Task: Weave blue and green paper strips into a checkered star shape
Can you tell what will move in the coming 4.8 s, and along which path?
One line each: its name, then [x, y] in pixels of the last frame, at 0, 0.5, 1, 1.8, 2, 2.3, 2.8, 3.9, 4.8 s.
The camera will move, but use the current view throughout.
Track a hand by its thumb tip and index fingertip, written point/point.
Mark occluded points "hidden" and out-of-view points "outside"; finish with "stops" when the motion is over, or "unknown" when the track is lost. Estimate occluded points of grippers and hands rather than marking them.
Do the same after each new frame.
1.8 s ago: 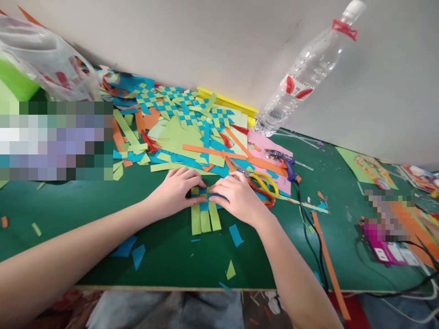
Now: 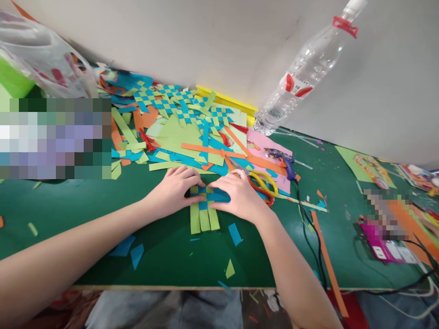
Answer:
left hand: [205, 198]/[203, 188] [205, 199]/[203, 188] [204, 198]/[204, 187] [204, 198]/[202, 188] [204, 196]/[202, 188] [204, 198]/[202, 188] [202, 189]/[202, 185] stops
right hand: [210, 205]/[210, 190] [208, 217]/[209, 191] [208, 209]/[208, 192] [201, 217]/[203, 190] [204, 203]/[202, 191] [203, 216]/[202, 191] [210, 196]/[209, 185] [217, 188]/[209, 184] [211, 188]/[212, 188]

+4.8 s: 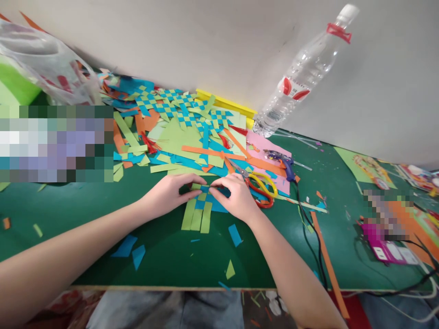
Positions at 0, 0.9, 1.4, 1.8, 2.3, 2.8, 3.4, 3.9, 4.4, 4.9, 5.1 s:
small blue and green paper weave: [202, 200] [202, 203] [198, 195] [196, 192] [198, 193] [201, 192] [204, 189] [202, 189] [205, 186] stops
left hand: [200, 192]/[205, 185] [199, 192]/[205, 188] [198, 180]/[199, 177] [196, 180]/[198, 176] [197, 186]/[203, 176] [198, 189]/[206, 172] [203, 202]/[208, 172] [203, 197]/[208, 175] [199, 184]/[205, 172] [197, 186]/[203, 173] [205, 197]/[203, 187]
right hand: [211, 190]/[212, 189] [211, 190]/[212, 193] [199, 224]/[199, 192] [202, 209]/[200, 206] [205, 201]/[204, 202] [206, 196]/[207, 200] [211, 189]/[211, 191] [209, 192]/[209, 194] [212, 187]/[211, 189] [219, 182]/[216, 185] [216, 182]/[214, 185]

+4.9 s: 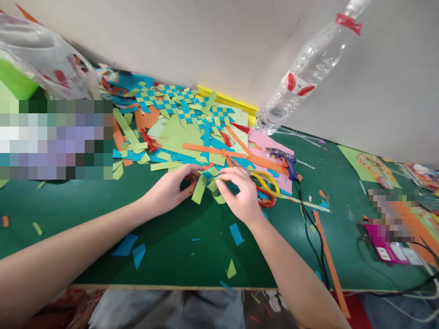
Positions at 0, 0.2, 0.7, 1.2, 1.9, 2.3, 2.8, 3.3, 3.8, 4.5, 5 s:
left hand: [198, 185]/[204, 171] [206, 196]/[204, 185] [208, 200]/[203, 187] [207, 191]/[201, 189] [202, 184]/[202, 182] stops

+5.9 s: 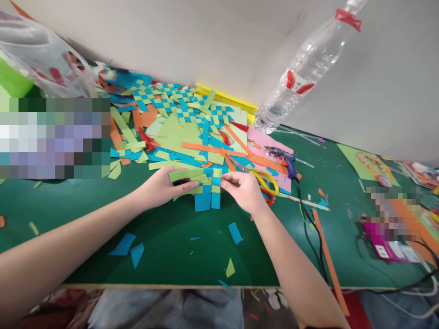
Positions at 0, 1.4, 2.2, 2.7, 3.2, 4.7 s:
left hand: [200, 184]/[200, 181] [200, 186]/[203, 178] [200, 189]/[205, 177] [199, 185]/[201, 172] [199, 186]/[198, 177] [199, 183]/[193, 178]

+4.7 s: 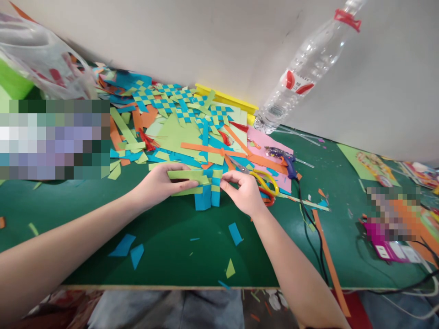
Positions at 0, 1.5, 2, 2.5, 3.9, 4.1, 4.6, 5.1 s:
left hand: [199, 184]/[193, 179] [197, 180]/[196, 179] [198, 182]/[204, 176] [195, 188]/[201, 177] [194, 185]/[205, 172] stops

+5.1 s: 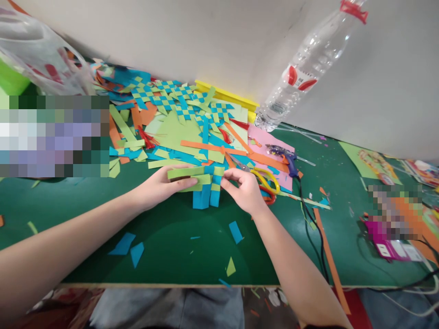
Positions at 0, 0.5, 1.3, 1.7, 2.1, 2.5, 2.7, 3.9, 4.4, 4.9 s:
left hand: [199, 179]/[204, 172] [198, 179]/[200, 173] [198, 178]/[199, 176] [197, 177]/[197, 174] [199, 179]/[199, 176] [199, 179]/[202, 174] [200, 180]/[202, 177] [199, 181]/[198, 177] stops
right hand: [220, 180]/[219, 180] [221, 179]/[218, 179] [219, 180]/[218, 185] [218, 180]/[216, 183] [215, 182]/[218, 190] [215, 181]/[220, 192] [216, 181]/[221, 193] [214, 183]/[219, 192] [211, 185]/[214, 192] [211, 185]/[215, 195]

